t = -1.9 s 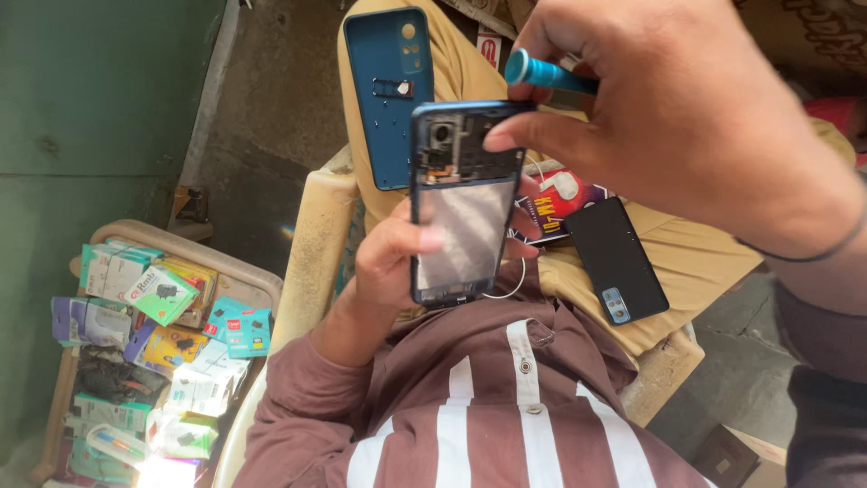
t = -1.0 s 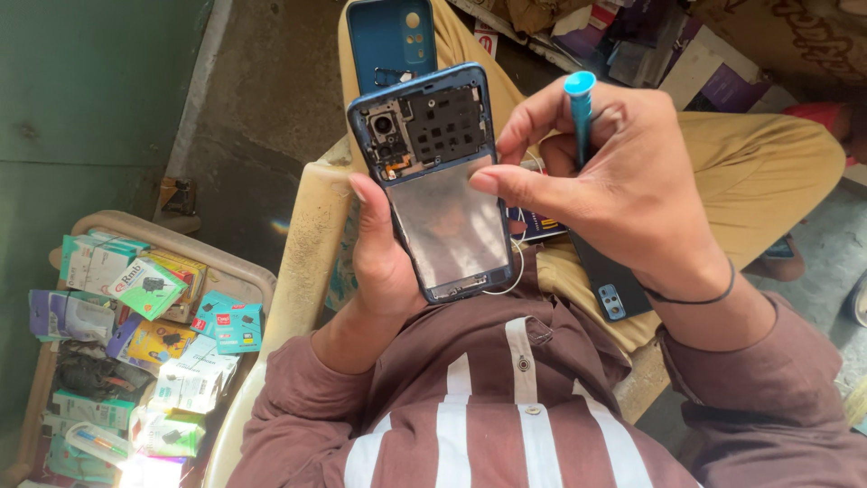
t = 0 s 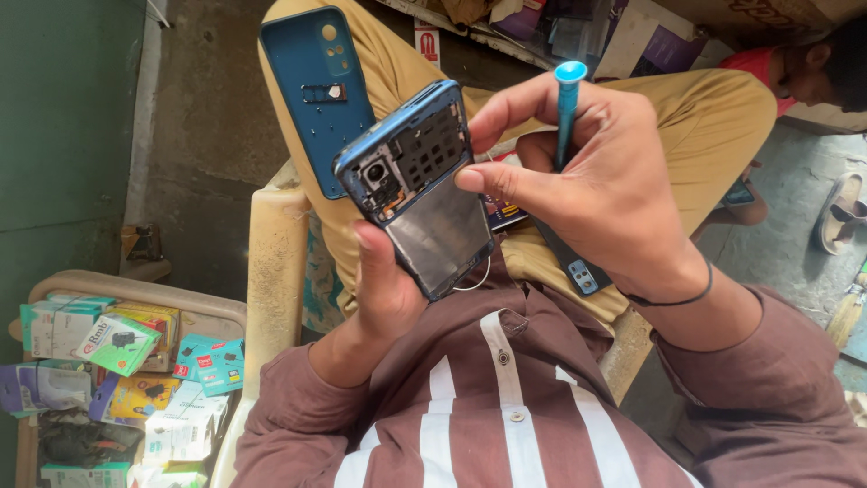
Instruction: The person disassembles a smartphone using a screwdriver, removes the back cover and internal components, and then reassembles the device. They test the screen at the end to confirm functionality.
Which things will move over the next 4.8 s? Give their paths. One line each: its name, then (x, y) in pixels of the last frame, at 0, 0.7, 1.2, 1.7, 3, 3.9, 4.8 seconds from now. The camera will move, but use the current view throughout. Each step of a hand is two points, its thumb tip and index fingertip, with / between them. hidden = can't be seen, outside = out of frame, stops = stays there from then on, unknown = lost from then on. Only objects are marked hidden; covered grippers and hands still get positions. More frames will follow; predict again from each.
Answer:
opened smartphone body with battery: (423, 192) (424, 201) (408, 202) (391, 214) (648, 229) (698, 244) (560, 224)
blue phone midframe with silver sheet: (427, 201) (429, 211) (414, 212) (401, 223) (647, 248) (691, 271) (558, 241)
turquoise precision screwdriver: (566, 125) (569, 130) (549, 142) (533, 157) outside outside (710, 227)
black motherboard cover plate: (417, 156) (423, 169) (399, 172) (346, 189) (658, 185) (651, 193) (563, 175)
left hand: (355, 232)/(469, 167) (348, 234)/(461, 172) (326, 235)/(458, 180) (293, 246)/(382, 148) (541, 185)/(675, 234) (652, 252)/(739, 325) (443, 236)/(596, 226)
right hand: (467, 172)/(475, 131) (481, 185)/(496, 158) (468, 196)/(488, 178) (462, 225)/(491, 182) (726, 289)/(766, 302) (770, 368)/(813, 372) (598, 273)/(623, 254)

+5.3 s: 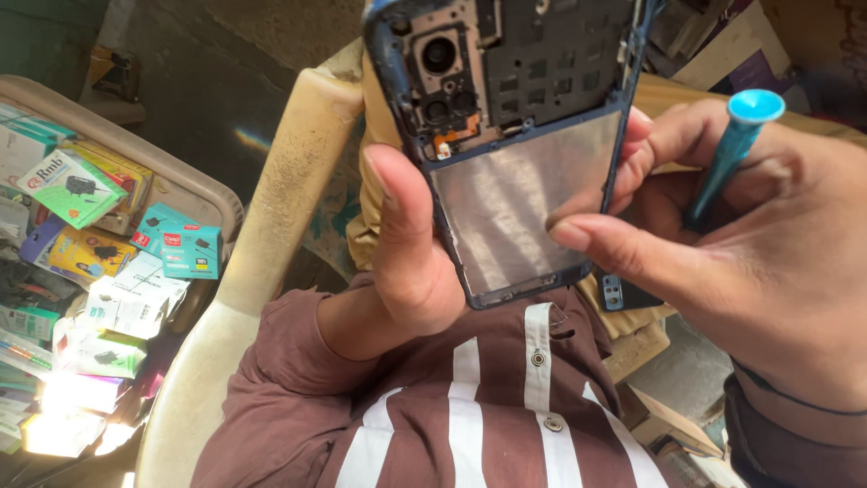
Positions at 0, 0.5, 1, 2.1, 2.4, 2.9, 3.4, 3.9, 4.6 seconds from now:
opened smartphone body with battery: (515, 142) (469, 122) (448, 113) (446, 143) (421, 106) (414, 94) (444, 90) (434, 87) (448, 100)
blue phone midframe with silver sheet: (519, 156) (447, 135) (433, 123) (472, 147) (451, 114) (417, 106) (419, 107) (409, 109) (425, 135)
turquoise precision screwdriver: (721, 165) (673, 162) (639, 182) (635, 147) (635, 153) (642, 178) (589, 208) (589, 213) (651, 200)
black motherboard cover plate: (528, 65) (469, 49) (439, 40) (403, 116) (376, 54) (359, 23) (399, 19) (392, 18) (417, 10)
left hand: (385, 147)/(593, 123) (341, 146)/(541, 108) (314, 150)/(503, 98) (298, 176)/(470, 73) (277, 152)/(456, 53) (287, 130)/(452, 54) (329, 115)/(438, 64) (325, 114)/(438, 17) (336, 82)/(483, 40)
right hand: (577, 223)/(619, 185) (543, 222)/(582, 176) (527, 231)/(568, 187) (573, 177)/(584, 160) (574, 185)/(581, 154) (550, 186)/(583, 147) (462, 231)/(574, 136) (464, 237)/(574, 147) (536, 267)/(633, 139)

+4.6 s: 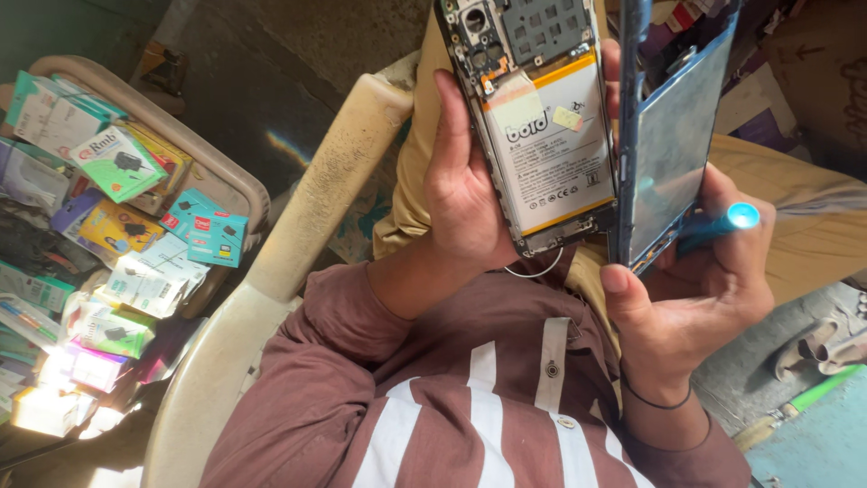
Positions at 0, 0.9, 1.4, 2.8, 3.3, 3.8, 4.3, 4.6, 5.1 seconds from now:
opened smartphone body with battery: (536, 111) (530, 118) (518, 111) (475, 90) (526, 119) (588, 186) (592, 200) (595, 202) (611, 207)
blue phone midframe with silver sheet: (673, 115) (691, 114) (690, 115) hidden (464, 124) stops
turquoise precision screwdriver: (713, 228) (724, 221) (721, 219) hidden (630, 164) (747, 176) (730, 183) (778, 183) outside
black motherboard cover plate: (531, 27) (528, 39) (512, 38) (453, 13) (534, 35) (632, 121) (653, 135) (666, 138) (712, 148)
left hand: (435, 74)/(583, 65) (422, 64)/(577, 81) (398, 63)/(551, 59) (344, 43)/(509, 42) (415, 58)/(562, 85) (517, 119)/(627, 161) (535, 133)/(618, 190) (540, 131)/(627, 190) (553, 135)/(646, 190)
right hand: (610, 270)/(689, 176) (628, 255)/(709, 171) (621, 243)/(700, 171) (495, 225)/(550, 164) (573, 179)/(630, 141) (666, 176)/(719, 78) (654, 177)/(698, 89) (670, 168)/(727, 115) (762, 159)/(795, 132)

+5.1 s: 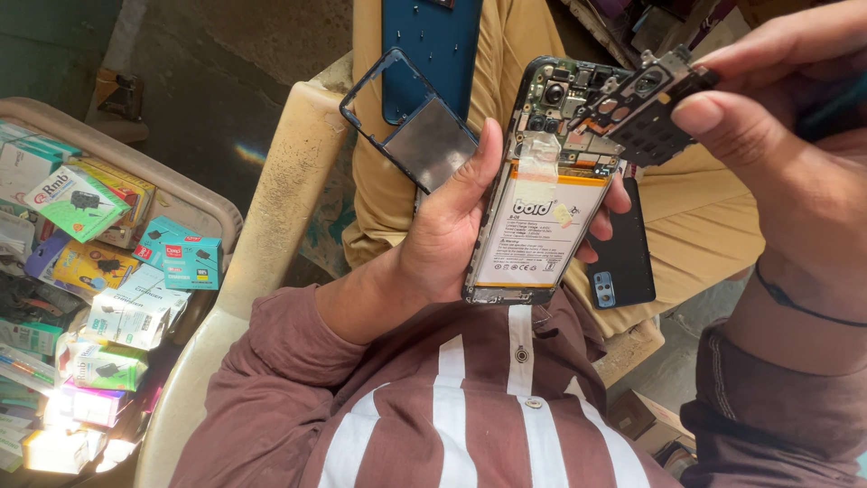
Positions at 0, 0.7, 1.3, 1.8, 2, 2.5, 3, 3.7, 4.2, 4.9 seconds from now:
opened smartphone body with battery: (549, 190) (546, 191) (546, 186) (550, 183) (547, 184) (548, 183) (543, 185) (549, 196) (565, 201) (566, 204)
turquoise precision screwdriver: (829, 118) (839, 126) (854, 124) (844, 126) (817, 119) (639, 166) (664, 152) (673, 160) (694, 218) (659, 254)
black motherboard cover plate: (648, 111) (659, 116) (662, 120) (683, 152) (667, 149) hidden hidden hidden hidden (722, 161)
left hand: (479, 125)/(582, 168) (477, 126)/(596, 162) (475, 123)/(594, 161) (470, 113)/(611, 120) (471, 122)/(600, 129) (477, 129)/(569, 164) (485, 134)/(562, 153) (496, 134)/(593, 152) (507, 131)/(605, 164) (509, 143)/(603, 180)
right hand: (698, 116)/(729, 83) (707, 120)/(738, 87) (713, 118)/(743, 88) (716, 132)/(739, 109) (693, 129)/(718, 103) (558, 152)/(596, 133) (566, 160)/(590, 128) (593, 180)/(618, 155) (605, 183)/(663, 160) (625, 200)/(649, 196)

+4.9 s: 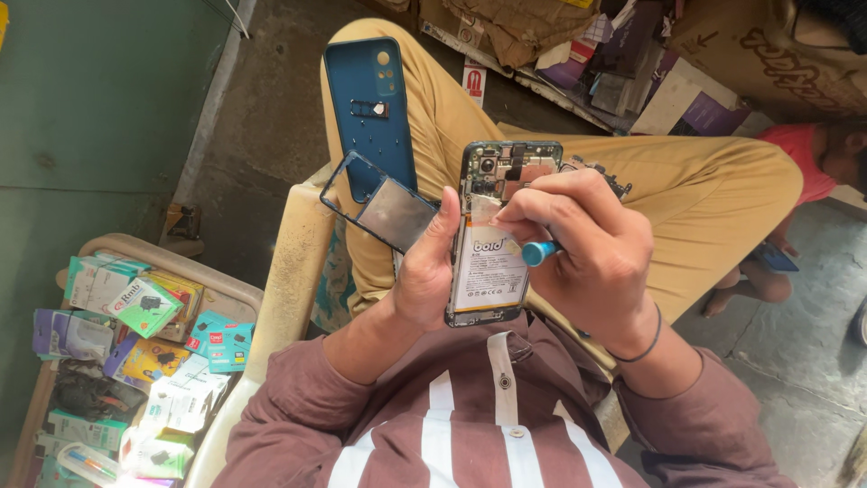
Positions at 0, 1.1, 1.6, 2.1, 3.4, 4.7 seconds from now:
opened smartphone body with battery: (497, 233) (506, 246) (509, 241) (507, 240) (455, 176) (452, 186)
turquoise precision screwdriver: (545, 251) (556, 288) (540, 321) (530, 317) (543, 340) (518, 352)
black motherboard cover plate: (600, 178) (606, 194) (597, 205) (596, 206) (532, 120) (526, 112)
left hand: (440, 197)/(523, 210) (457, 216)/(525, 236) (457, 205)/(538, 220) (448, 199)/(540, 202) (365, 137)/(481, 133) (357, 143)/(476, 144)
right hand: (514, 217)/(516, 209) (524, 239)/(520, 227) (520, 257)/(503, 245) (503, 255)/(498, 231) (478, 296)/(485, 273) (481, 282)/(467, 257)

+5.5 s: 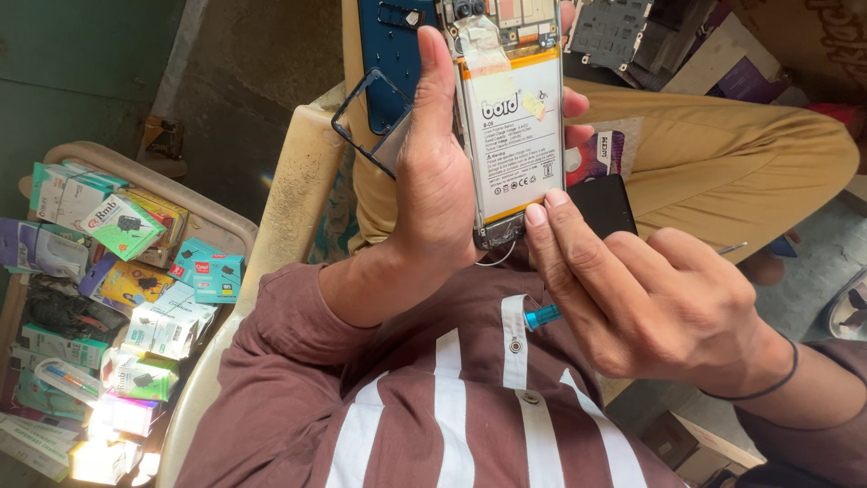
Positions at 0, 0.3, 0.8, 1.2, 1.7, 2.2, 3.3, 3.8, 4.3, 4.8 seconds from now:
opened smartphone body with battery: (512, 111) (514, 113) (520, 103) (517, 97) (511, 88) (525, 82) (509, 85) (509, 86) (507, 98) (514, 103)
turquoise precision screwdriver: (553, 313) (584, 298) (614, 284) (564, 286) (552, 291) (816, 225) (657, 316) (663, 315) (733, 229) (734, 217)
black motherboard cover plate: (610, 30) (611, 40) (621, 38) (609, 36) (608, 35) (638, 31) (635, 17) (633, 14) (651, 21) (667, 24)
left hand: (408, 51)/(549, 57) (418, 45)/(554, 40) (418, 31)/(559, 34) (418, 32)/(550, 25) (418, 24)/(550, 14) (419, 12)/(563, 10) (399, 6)/(556, 21) (386, 11)/(551, 30) (381, 12)/(547, 59) (380, 18)/(553, 71)
right hand: (572, 241)/(538, 199) (589, 227)/(548, 187) (558, 250)/(546, 208) (569, 258)/(540, 199) (562, 221)/(537, 181) (685, 171)/(676, 156) (588, 273)/(624, 259) (586, 268)/(614, 254) (685, 240)/(676, 212) (677, 227)/(661, 203)

